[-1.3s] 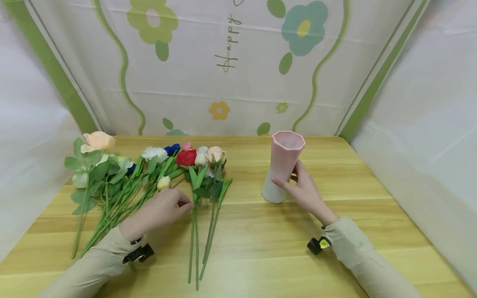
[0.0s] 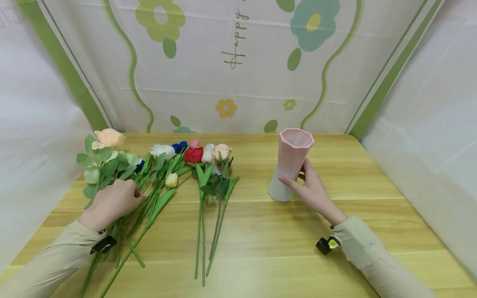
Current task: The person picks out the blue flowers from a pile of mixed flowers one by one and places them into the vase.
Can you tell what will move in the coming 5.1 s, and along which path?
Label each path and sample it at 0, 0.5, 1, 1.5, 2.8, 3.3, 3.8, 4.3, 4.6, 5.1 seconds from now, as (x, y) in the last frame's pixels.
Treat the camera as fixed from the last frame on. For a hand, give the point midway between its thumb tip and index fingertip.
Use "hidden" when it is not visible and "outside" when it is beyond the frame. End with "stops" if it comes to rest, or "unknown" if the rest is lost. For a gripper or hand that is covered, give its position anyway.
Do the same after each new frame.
white rose: (145, 181) (145, 181) (146, 180) (141, 169) (205, 179) (211, 180) (211, 183) stops
left hand: (135, 202) (128, 198) (125, 197) (122, 187) (201, 190) (202, 194) (200, 198) (152, 182) (145, 187) (145, 183)

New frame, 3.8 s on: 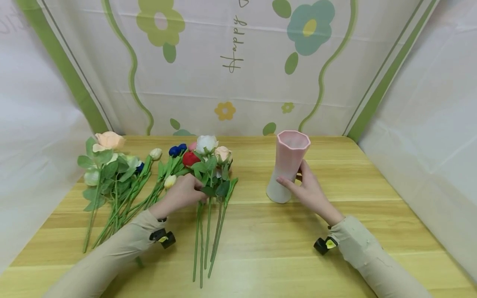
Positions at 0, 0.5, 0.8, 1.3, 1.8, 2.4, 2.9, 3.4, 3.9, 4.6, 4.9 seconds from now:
left hand: (198, 199) (151, 183) (145, 188) (144, 184) (147, 186) (146, 194) (148, 195) (147, 195) (149, 199) (152, 201) (154, 200)

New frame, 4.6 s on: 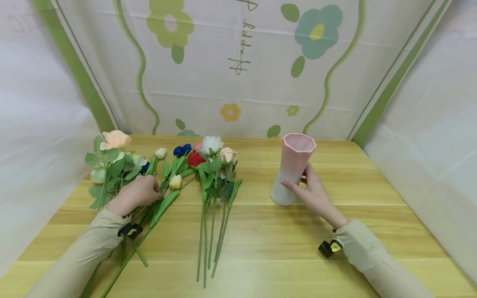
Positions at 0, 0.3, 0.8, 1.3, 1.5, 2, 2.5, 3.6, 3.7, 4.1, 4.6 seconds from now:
blue tulip: (170, 175) (170, 175) (170, 175) (169, 175) (169, 173) (168, 170) (173, 167) (185, 162) (187, 162) (194, 160) (202, 159)
left hand: (157, 199) (159, 199) (153, 194) (157, 193) (156, 192) (153, 187) (164, 184) (180, 183) (181, 183) (187, 182) (193, 185)
right hand: (290, 171) (290, 171) (290, 172) (290, 171) (290, 171) (290, 172) (290, 172) (305, 157) (312, 153) (316, 154) (287, 174)

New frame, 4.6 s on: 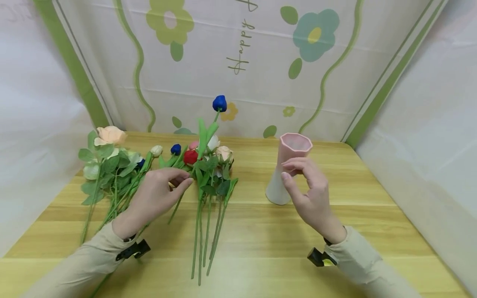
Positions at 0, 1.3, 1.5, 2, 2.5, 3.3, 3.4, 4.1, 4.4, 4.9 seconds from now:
blue tulip: (200, 156) (232, 165) (233, 167) (235, 172) (238, 175) (236, 177) (236, 177) (264, 151) (271, 133) (275, 109)
left hand: (191, 182) (216, 201) (217, 202) (219, 205) (221, 207) (224, 213) (224, 213) (217, 200) stops
right hand: (285, 172) (234, 189) (232, 189) (229, 193) (229, 195) (229, 198) (229, 197) (257, 172) (266, 152) (271, 132)

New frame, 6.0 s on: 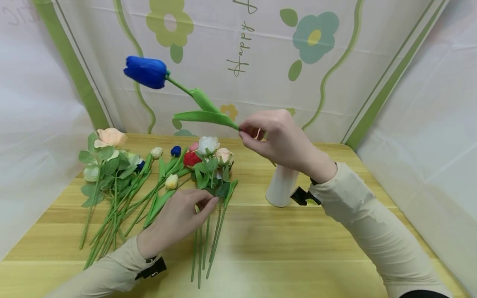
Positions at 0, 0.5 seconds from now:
blue tulip: (222, 119) (231, 99)
right hand: (240, 135) (248, 116)

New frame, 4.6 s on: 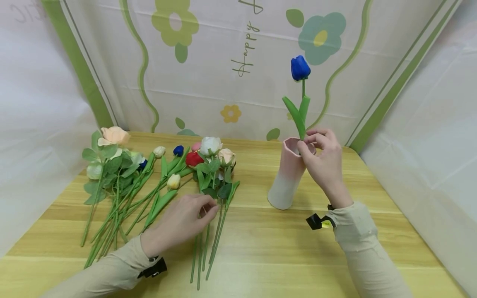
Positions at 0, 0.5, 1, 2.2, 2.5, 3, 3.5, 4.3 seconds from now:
blue tulip: (301, 127) (304, 128) (298, 143) stops
left hand: (216, 211) (216, 211) (215, 211) (174, 173) (158, 180) (149, 183) (151, 188) (150, 191)
right hand: (304, 145) (306, 144) (307, 140) (294, 149) stops

